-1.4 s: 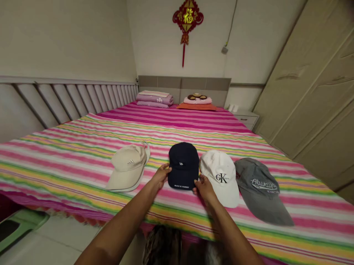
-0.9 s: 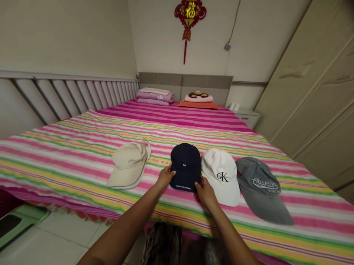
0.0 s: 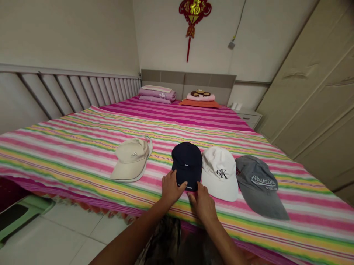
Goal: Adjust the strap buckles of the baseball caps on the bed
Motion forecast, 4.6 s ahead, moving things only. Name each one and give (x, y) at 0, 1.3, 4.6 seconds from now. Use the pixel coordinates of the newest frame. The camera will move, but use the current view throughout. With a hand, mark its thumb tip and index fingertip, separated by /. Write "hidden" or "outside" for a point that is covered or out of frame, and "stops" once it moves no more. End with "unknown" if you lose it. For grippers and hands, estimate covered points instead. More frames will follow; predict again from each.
beige baseball cap: (132, 158) (130, 159) outside
left hand: (184, 181)/(176, 170) (123, 179)/(123, 183) (160, 220)/(169, 217)
right hand: (191, 192)/(197, 183) (185, 235)/(182, 237) unknown

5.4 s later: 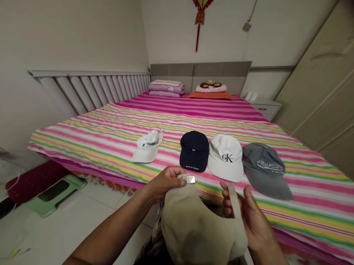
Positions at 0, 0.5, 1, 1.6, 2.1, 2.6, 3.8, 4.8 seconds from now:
beige baseball cap: (199, 225) (196, 228) (195, 228) (193, 229) (192, 227) (189, 228) (190, 231) (188, 231)
left hand: (187, 184)/(186, 181) (194, 195)/(197, 181) (189, 190)/(197, 181) (193, 191)/(197, 182) (189, 186)/(190, 177) (182, 180)/(186, 177) (188, 190)/(189, 180) (188, 191)/(189, 181)
right hand: (238, 185)/(223, 184) (223, 186)/(218, 193) (206, 183)/(207, 188) (196, 184)/(199, 188) (203, 175)/(201, 190) (202, 178)/(206, 191) (193, 183)/(199, 193) (198, 185)/(200, 193)

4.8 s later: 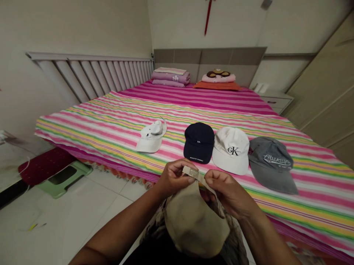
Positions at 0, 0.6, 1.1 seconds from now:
left hand: (195, 181)/(197, 172) (188, 183)/(199, 176) (193, 183)/(199, 177)

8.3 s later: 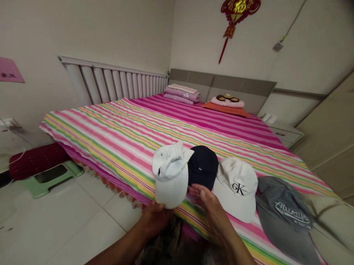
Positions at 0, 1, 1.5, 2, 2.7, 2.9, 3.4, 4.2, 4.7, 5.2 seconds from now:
white cap with polo logo: (171, 173) (228, 239) (230, 264) outside outside outside outside outside outside outside
left hand: (166, 205)/(168, 190) (169, 189)/(185, 199) (173, 196)/(184, 203) (196, 222)/(206, 215) (209, 232)/(209, 222) (217, 227)/(206, 220) (224, 234)/(216, 230) (226, 259)/(228, 228) (209, 223)/(216, 210) (207, 224)/(216, 210)
right hand: (201, 190)/(192, 187) (290, 243)/(275, 237) unknown

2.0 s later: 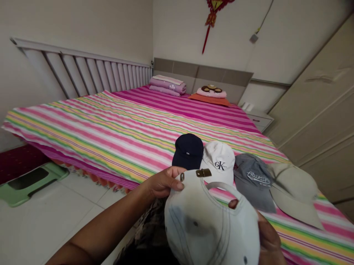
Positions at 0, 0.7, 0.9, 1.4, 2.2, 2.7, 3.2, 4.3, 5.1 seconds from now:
white cap with polo logo: (210, 219) (197, 232) (197, 234) (195, 237) (195, 241) (194, 233) (192, 233) (191, 236) (192, 237)
left hand: (182, 187)/(191, 183) (192, 192)/(193, 188) (198, 189)/(191, 188) (203, 192)/(199, 193) (205, 208)/(208, 189) (192, 186)/(198, 179) (191, 188)/(198, 179) (199, 195)/(197, 180) (202, 198)/(198, 177)

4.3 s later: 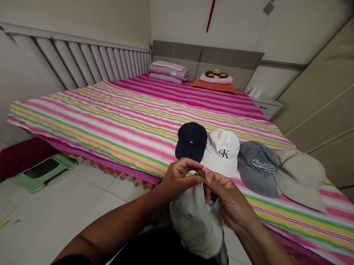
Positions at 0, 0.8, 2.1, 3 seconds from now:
white cap with polo logo: (196, 219) (196, 219) (198, 220) (203, 220)
left hand: (204, 181)/(202, 166) (207, 184)/(203, 163) (207, 179)/(206, 180) (208, 185)/(207, 175)
right hand: (206, 175)/(209, 187) (209, 178)/(209, 187) (214, 184)/(217, 195) (218, 181)/(217, 190)

